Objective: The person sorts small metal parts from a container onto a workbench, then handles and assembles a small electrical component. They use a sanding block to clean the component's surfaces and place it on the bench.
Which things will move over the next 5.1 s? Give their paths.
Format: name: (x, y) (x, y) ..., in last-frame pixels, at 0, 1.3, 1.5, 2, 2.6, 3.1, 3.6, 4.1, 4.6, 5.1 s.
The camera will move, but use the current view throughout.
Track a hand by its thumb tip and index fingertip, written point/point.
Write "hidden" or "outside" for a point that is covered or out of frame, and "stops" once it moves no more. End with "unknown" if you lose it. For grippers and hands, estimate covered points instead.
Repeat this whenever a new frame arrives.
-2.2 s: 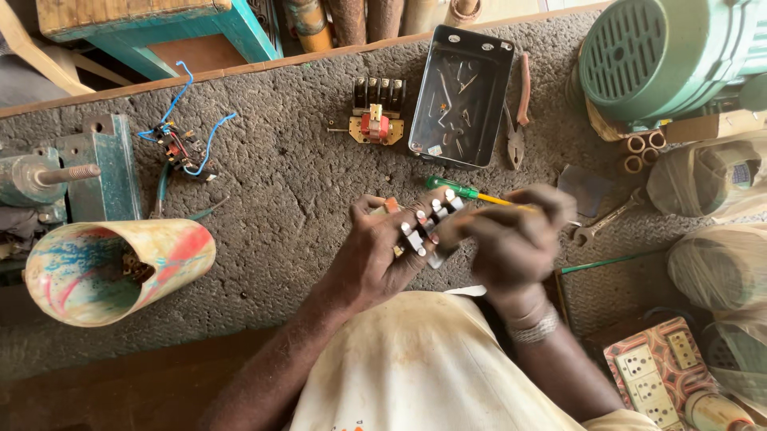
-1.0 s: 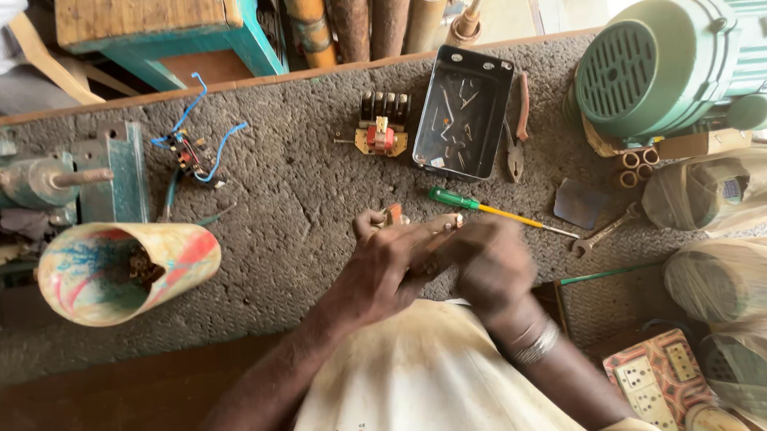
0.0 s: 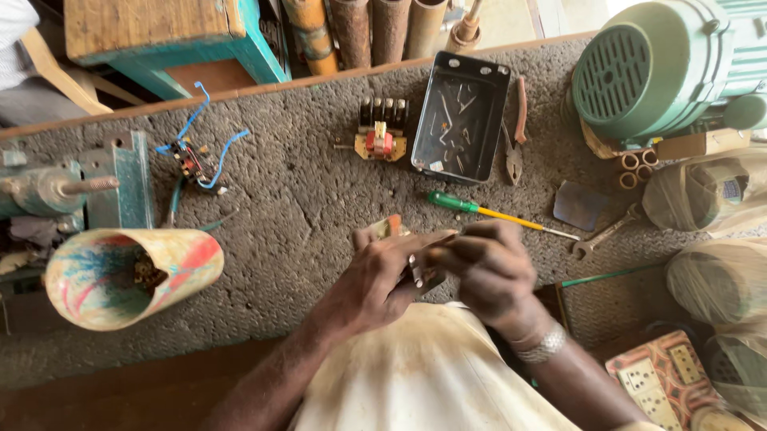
contact block with brass bracket: (422, 266) (420, 272) (417, 272) (412, 271) (427, 257) (418, 256) (428, 258) (418, 259) (422, 246) (423, 256)
small dark folded sandpaper strip: hidden hidden hidden hidden (489, 235) (459, 247) (452, 240) (448, 245) hidden hidden
copper-coloured metal bar: (394, 225) (399, 227) (394, 228) (391, 228) (388, 224) (379, 225) (391, 237) (379, 224) (379, 226) (381, 233)
left hand: (437, 277)/(448, 238) (440, 287)/(451, 246) (437, 283)/(450, 251) (425, 283)/(444, 241) (428, 272)/(438, 225) (439, 266)/(427, 206) (435, 283)/(438, 217) (428, 265)/(431, 214) stops
right hand: (432, 262)/(429, 256) (441, 263)/(430, 258) (455, 257)/(434, 252) (456, 257)/(450, 254) (500, 238)/(497, 223) (471, 254)/(466, 238) (462, 245)/(460, 234) (457, 258)/(456, 248) (422, 276)/(439, 289) (444, 261)/(445, 267)

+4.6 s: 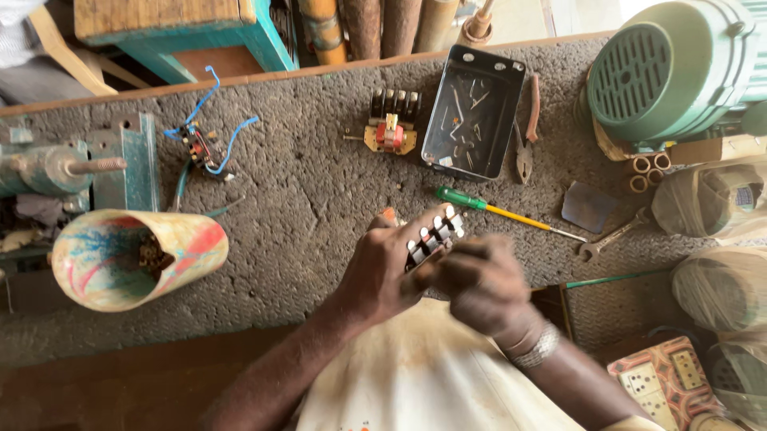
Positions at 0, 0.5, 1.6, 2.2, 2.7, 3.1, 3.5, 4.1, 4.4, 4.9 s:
contact block with brass bracket: (431, 237) (432, 248) (429, 236) (432, 228) (428, 232) (421, 234) (425, 233) (432, 233) (421, 234) (355, 198)
small dark folded sandpaper strip: hidden hidden hidden hidden hidden (487, 220) (465, 234) (448, 234) (442, 234) (434, 235)
copper-coloured metal bar: (388, 215) (390, 223) (387, 209) (389, 199) (387, 206) (386, 202) (388, 199) (386, 209) (379, 203) hidden
left hand: (440, 258)/(443, 202) (449, 257)/(439, 208) (444, 251)/(438, 184) (445, 250)/(439, 182) (448, 245)/(437, 183) (436, 240)/(430, 183) (438, 241)/(428, 173) (437, 251)/(432, 177) (433, 252)/(429, 195) (357, 212)/(362, 174)
right hand: (430, 267)/(448, 281) (453, 253)/(455, 259) (440, 255)/(439, 248) (438, 265)/(430, 260) (440, 254)/(440, 260) (501, 206)/(498, 210) (476, 225)/(477, 224) (441, 258)/(447, 277) (500, 200)/(491, 202) (446, 245)/(440, 240)

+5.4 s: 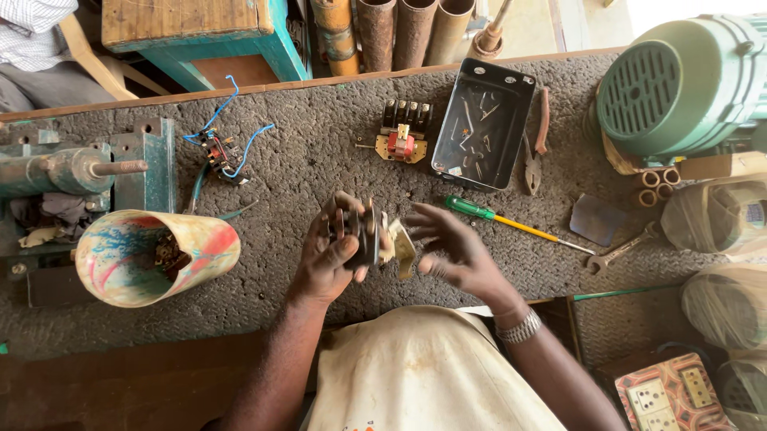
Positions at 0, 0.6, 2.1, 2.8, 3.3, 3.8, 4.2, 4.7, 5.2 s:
contact block with brass bracket: (360, 233) (346, 222) (387, 222) (384, 237) (387, 238) (380, 239) (374, 237) (374, 245) (360, 238)
brass plate with blue label: (403, 248) (375, 252) (402, 211) (390, 226) (392, 226) (386, 226) (383, 232) (384, 248) (372, 253)
left hand: (350, 240)/(360, 214) (357, 221)/(350, 210) (399, 225)/(390, 200) (395, 238)/(385, 208) (396, 239)/(388, 211) (394, 233)/(381, 204) (388, 249)/(377, 208) (365, 246)/(381, 233) (361, 254)/(372, 241)
right hand: (418, 263)/(414, 205) (388, 247)/(382, 222) (421, 229)/(423, 209) (399, 232)/(401, 222) (403, 222)/(407, 219) (412, 238)/(414, 234) (417, 236)/(422, 233) (405, 239)/(398, 228) (386, 249)/(385, 243)

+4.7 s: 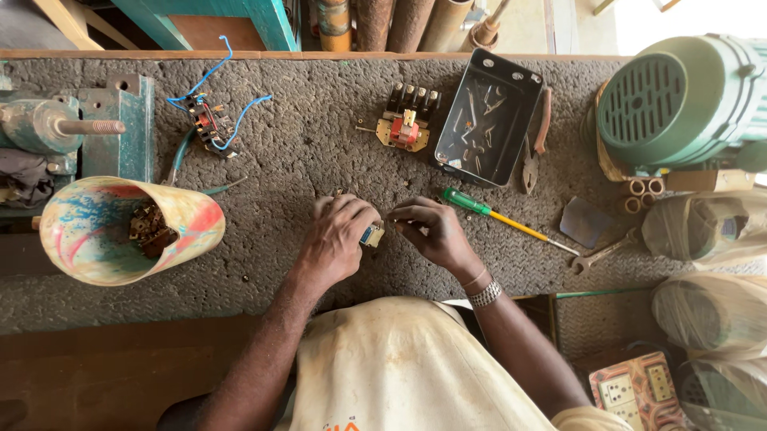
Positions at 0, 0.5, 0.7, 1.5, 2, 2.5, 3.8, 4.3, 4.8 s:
contact block with brass bracket: (363, 231) (349, 223) (351, 222) (352, 216) stops
left hand: (353, 231)/(372, 219) (349, 239)/(361, 227) (347, 235)/(359, 215) (372, 243)/(360, 214) (373, 242)/(362, 214) (371, 237)/(362, 214) stops
right hand: (398, 227)/(391, 215) (376, 237)/(375, 230) (378, 238)/(374, 229) (385, 245)/(380, 233) (386, 244)/(382, 235) (383, 242)/(382, 232) (379, 236)/(379, 232) (375, 241)/(379, 235) (377, 232)/(378, 228)

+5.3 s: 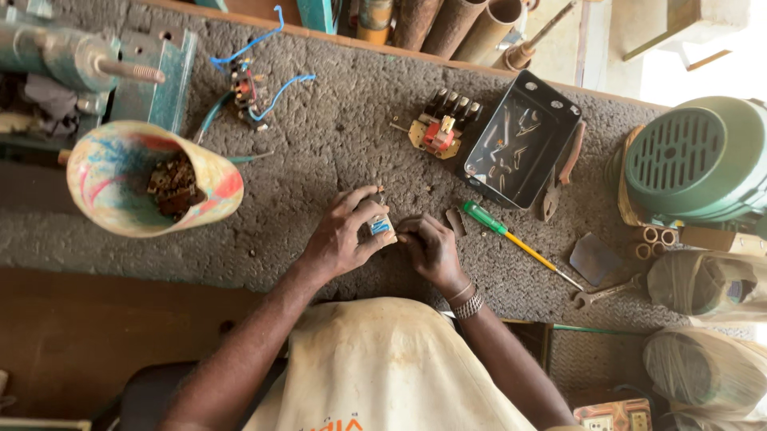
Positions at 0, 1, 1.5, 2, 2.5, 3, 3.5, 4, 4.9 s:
contact block with brass bracket: (376, 211) (384, 212) (370, 205) (390, 230) (404, 223) (396, 216) (413, 221) (377, 198) (313, 175)
brass plate with blue label: (381, 226) (411, 214) (443, 194) (461, 189) stops
copper-coloured metal bar: hidden hidden (381, 195) hidden hidden hidden hidden (423, 230) hidden
left hand: (391, 238)/(385, 210) (379, 232)/(399, 193) (372, 209)/(371, 184) (394, 238)/(399, 203) (403, 199)/(420, 192) (391, 195)/(405, 183) (414, 222)/(410, 185) (377, 186)/(375, 168) (431, 214)/(429, 181)
right hand: (404, 235)/(404, 231) (413, 224)/(419, 194) (426, 219)/(440, 194) (414, 217)/(413, 199) (449, 218)/(435, 209) (442, 227)/(445, 213) (451, 225)/(456, 203) (442, 232)/(444, 209) (576, 241)/(582, 234)

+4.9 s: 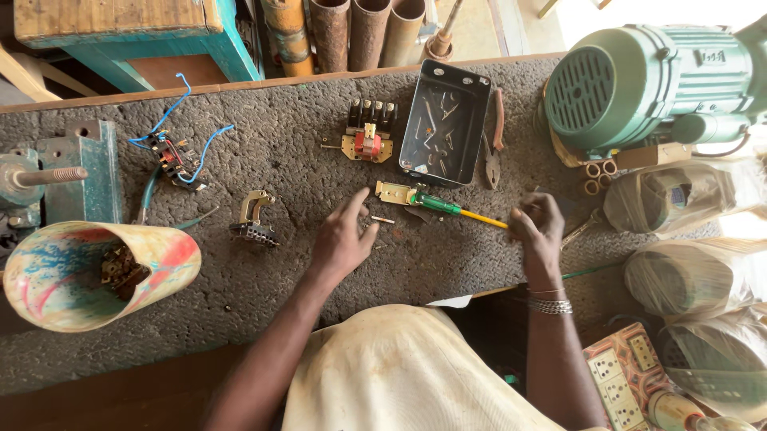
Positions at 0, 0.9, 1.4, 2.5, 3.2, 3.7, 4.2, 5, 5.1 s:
copper-coloured metal bar: hidden hidden (395, 249) (357, 249) (343, 236) (339, 240) (334, 244) stops
reddish sandpaper square: hidden (403, 219) (351, 233) (342, 239) (332, 231) stops
left hand: (373, 225)/(362, 196) (332, 226)/(353, 225) (345, 231)/(337, 209) (331, 230)/(335, 205) (315, 258)/(322, 238) (313, 254)/(321, 241) (310, 246)/(321, 234) (314, 254)/(321, 241) (314, 255)/(321, 244)
right hand: (510, 208)/(515, 199) (446, 212)/(435, 212) (397, 251)/(385, 225) (352, 249)/(365, 222) (339, 254)/(343, 214) (337, 254)/(342, 217) (330, 248)/(338, 207) (339, 266)/(344, 223) (336, 270)/(338, 226)

